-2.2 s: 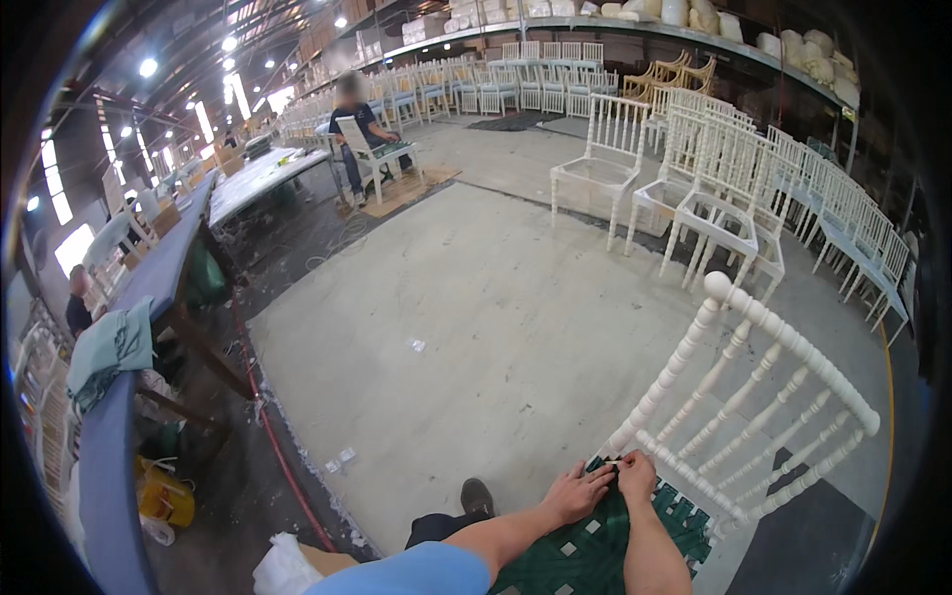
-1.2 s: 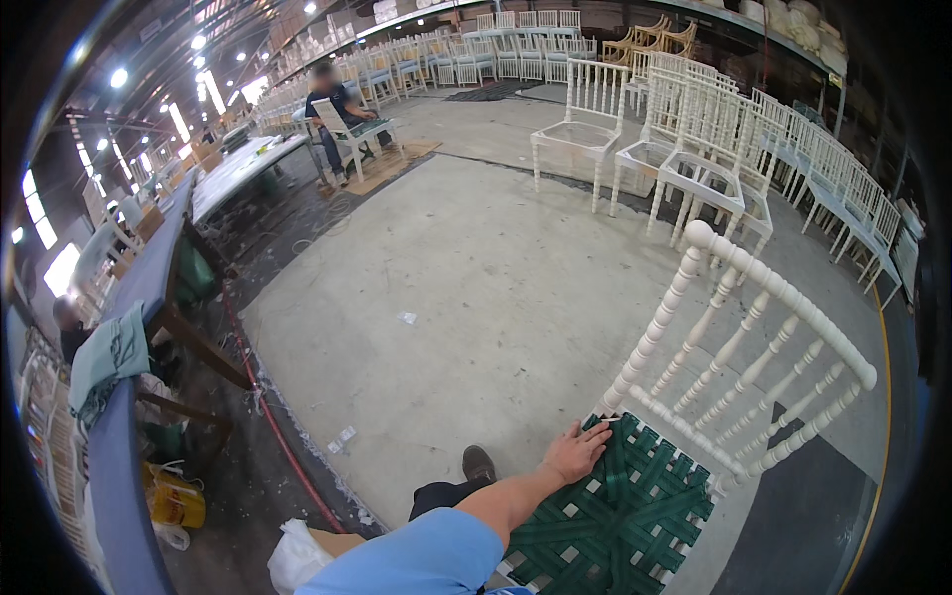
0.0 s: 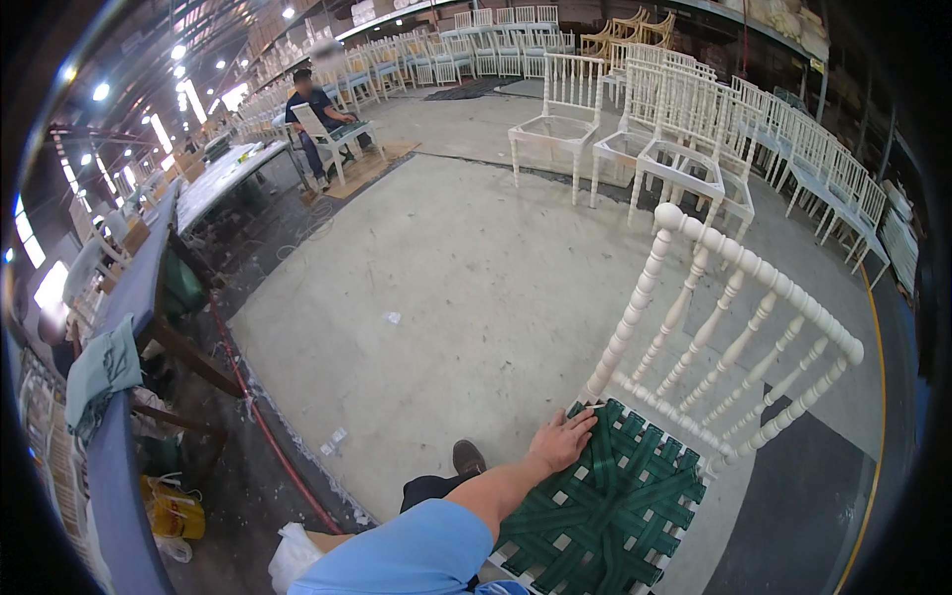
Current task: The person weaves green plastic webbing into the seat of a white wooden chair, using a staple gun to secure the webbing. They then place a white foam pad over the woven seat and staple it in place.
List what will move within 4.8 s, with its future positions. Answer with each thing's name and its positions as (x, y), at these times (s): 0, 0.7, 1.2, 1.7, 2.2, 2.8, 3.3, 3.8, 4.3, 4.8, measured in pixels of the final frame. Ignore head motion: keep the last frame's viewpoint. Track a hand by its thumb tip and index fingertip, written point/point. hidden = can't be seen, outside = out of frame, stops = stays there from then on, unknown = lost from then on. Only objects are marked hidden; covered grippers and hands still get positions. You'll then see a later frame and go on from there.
green webbing strap: (607, 473) (609, 471) (611, 469) (607, 471) (605, 470) (592, 509) (590, 515) (602, 509) (607, 484) (606, 483)
yellow pneumatic staple gun: hidden hidden hidden hidden hidden hidden hidden outside (637, 432) (639, 439)
right hand: outside (689, 592)/outside (689, 594)/outside (688, 594)/outside outside outside outside outside/(761, 593) (630, 414)/(633, 405) (631, 414)/(638, 418)

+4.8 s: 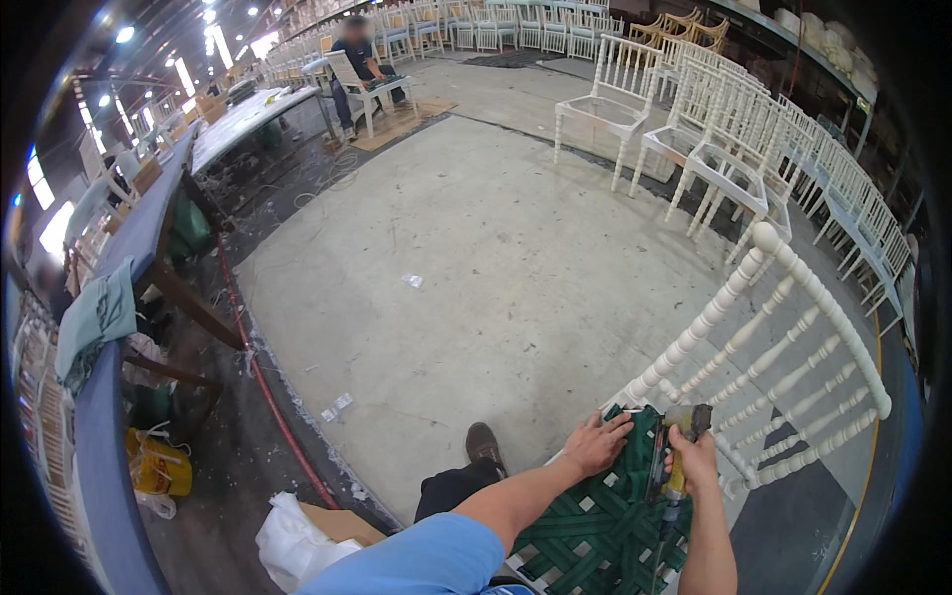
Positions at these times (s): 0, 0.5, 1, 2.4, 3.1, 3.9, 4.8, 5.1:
white wooden chair with green woven seat: (632, 476) (632, 476) (632, 476) (632, 476) (632, 476) (632, 476) (668, 416) (662, 415)
green webbing strap: (628, 491) (633, 497) (634, 516) (633, 518) (634, 516) (633, 530) stops
yellow pneumatic staple gun: (677, 454) (685, 456) (668, 439) (653, 434) (661, 435) hidden hidden hidden
left hand: (622, 442)/(633, 420) (622, 440)/(635, 421) (622, 443)/(630, 423) (621, 445)/(624, 437) (621, 442)/(623, 436) (607, 402)/(610, 389) (600, 517)/(598, 520) (582, 488)/(575, 484)
right hand: (671, 427)/(675, 430) (676, 428)/(677, 430) (654, 424)/(657, 431) (637, 417)/(641, 425) (643, 422)/(648, 427) unknown

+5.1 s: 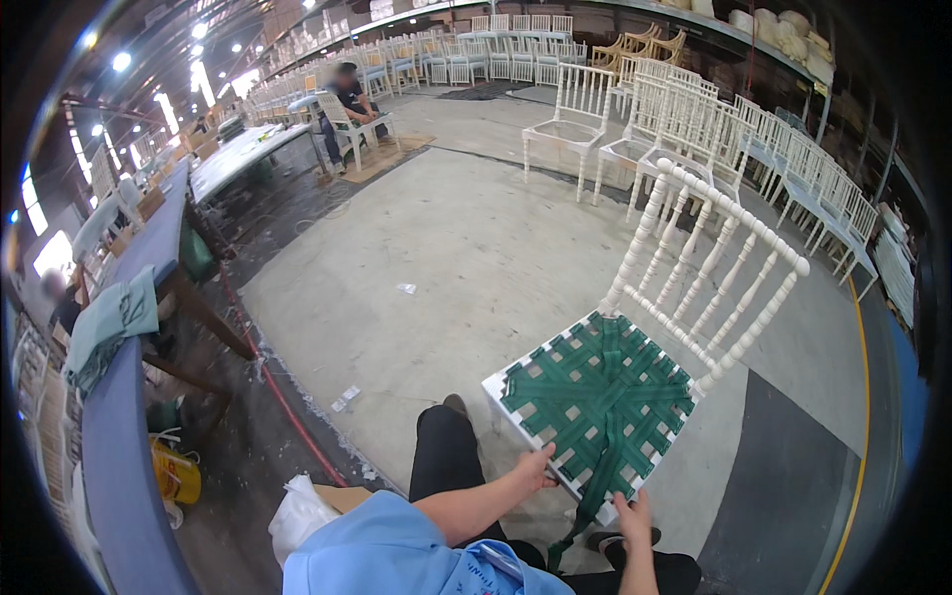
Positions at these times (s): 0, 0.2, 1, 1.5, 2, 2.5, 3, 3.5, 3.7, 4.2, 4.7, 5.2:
green webbing strap: (607, 469) (607, 469) (591, 485) (595, 464) (597, 482) (582, 481) stops
left hand: (559, 438)/(554, 440) (545, 437)/(541, 432) outside (561, 474)/(549, 477) (559, 437)/(542, 452) (557, 436)/(542, 445) (572, 459)/(555, 459) (579, 512)/(557, 513) (577, 510)/(560, 511) (575, 509)/(560, 506) (575, 510)/(556, 507) (572, 511)/(553, 511)
right hand: (619, 496)/(643, 483) (589, 485)/(626, 468) (613, 462)/(585, 470) (594, 448)/(583, 458) (569, 539)/(552, 552) (554, 543)/(541, 555) (562, 521)/(560, 523) (557, 515)/(550, 520) (605, 535)/(603, 530) (639, 520)/(643, 513) (686, 559)/(696, 555) outside

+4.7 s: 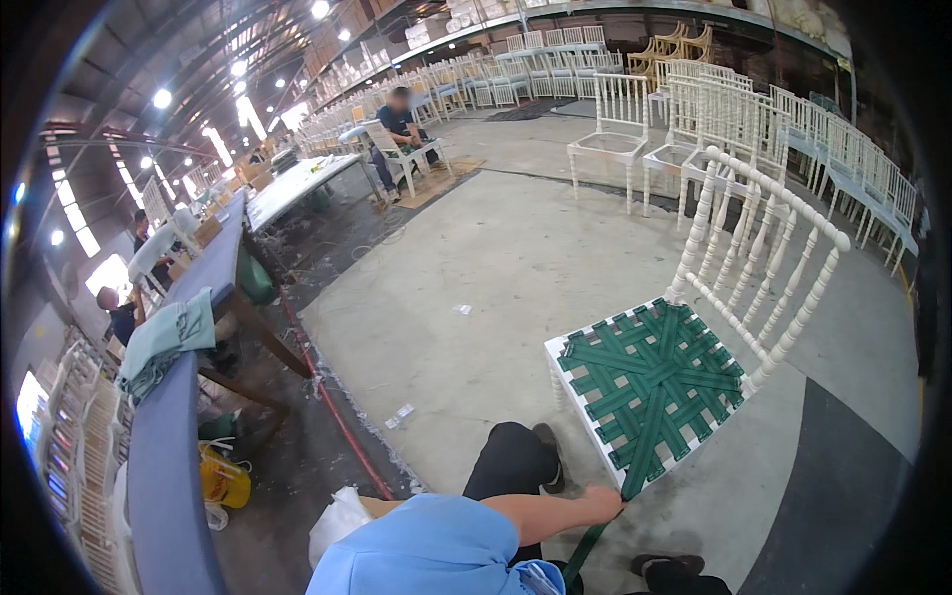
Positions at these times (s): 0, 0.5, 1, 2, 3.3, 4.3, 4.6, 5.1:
green webbing strap: (632, 483) (635, 484) (648, 488) (649, 488) (639, 456) (605, 487) (602, 499) (604, 481)
left hand: (629, 508)/(610, 506) (626, 509)/(607, 511) (630, 513)/(616, 513) (632, 514)/(620, 516) (651, 428)/(657, 440) (629, 473)/(623, 463) (644, 468)/(630, 464) (642, 446)/(640, 464)

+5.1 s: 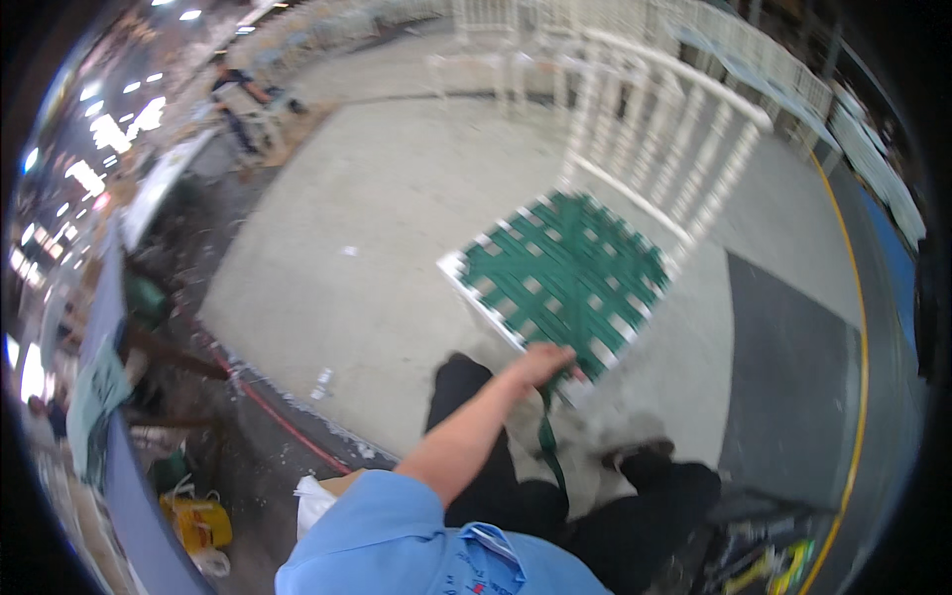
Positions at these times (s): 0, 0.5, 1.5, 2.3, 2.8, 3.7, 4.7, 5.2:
white wooden chair with green woven seat: (583, 260) (583, 260) (583, 260) (601, 321) stops
green webbing strap: (547, 394) (556, 369) (560, 482) hidden hidden hidden hidden hidden
red and white scissors: hidden (642, 412) (732, 581) outside stops
thin white foam sheet: hidden hidden hidden hidden hidden (388, 555) (268, 459) (307, 275)
left hand: (576, 351)/(579, 369) (574, 334)/(578, 350) (547, 382)/(540, 384) (556, 419)/(572, 426) (385, 439)/(398, 431) (372, 572)/(373, 575) (254, 403)/(265, 410) (181, 136)/(192, 129)
right hand: (745, 586)/(758, 581) (633, 427)/(651, 397) (735, 572)/(747, 577) (728, 479)/(752, 465) (609, 395)/(627, 362) (620, 387)/(632, 356) (478, 389)/(466, 347) (425, 279)/(420, 255)

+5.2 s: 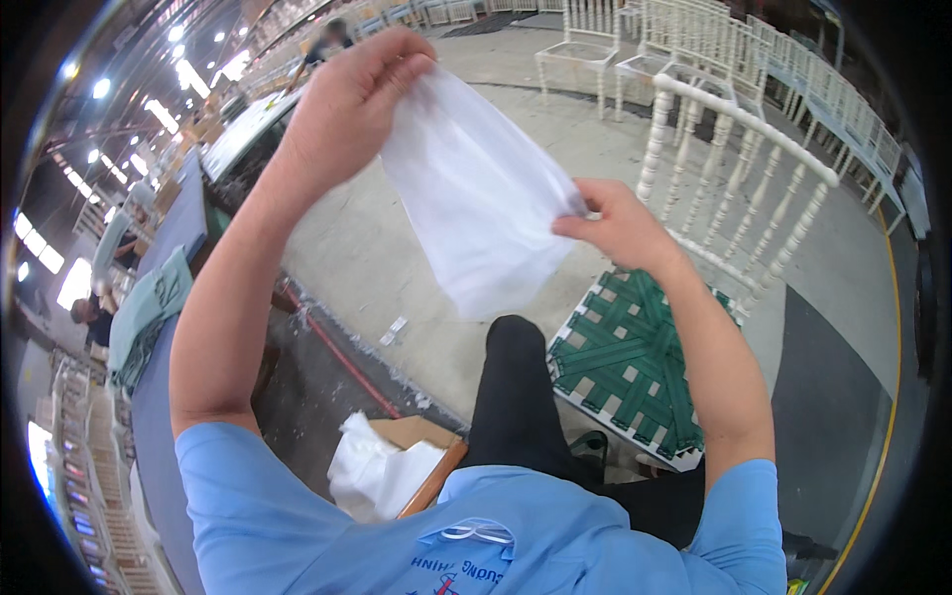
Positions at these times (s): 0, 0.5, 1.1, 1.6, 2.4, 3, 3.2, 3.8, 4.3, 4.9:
thin white foam sheet: (479, 193) (681, 129) (734, 275) (660, 380) (624, 394) (544, 244) (517, 207) (616, 305) (652, 343) (643, 361)
left hand: (421, 60)/(420, 60) outside/(561, 3) (613, 250)/(607, 252) (561, 349)/(563, 347) (553, 341)/(559, 337) (426, 226)/(423, 214) (419, 205)/(413, 193) (591, 390)/(602, 387) (643, 453)/(662, 453) unknown
right hand: (557, 225)/(553, 207) (822, 193)/(822, 185) (751, 403)/(758, 394) (695, 436)/(704, 428) (626, 370)/(642, 351) (612, 156)/(617, 156) (624, 144)/(631, 144) (703, 312)/(708, 312) (745, 339)/(746, 335) (700, 406)/(708, 408)

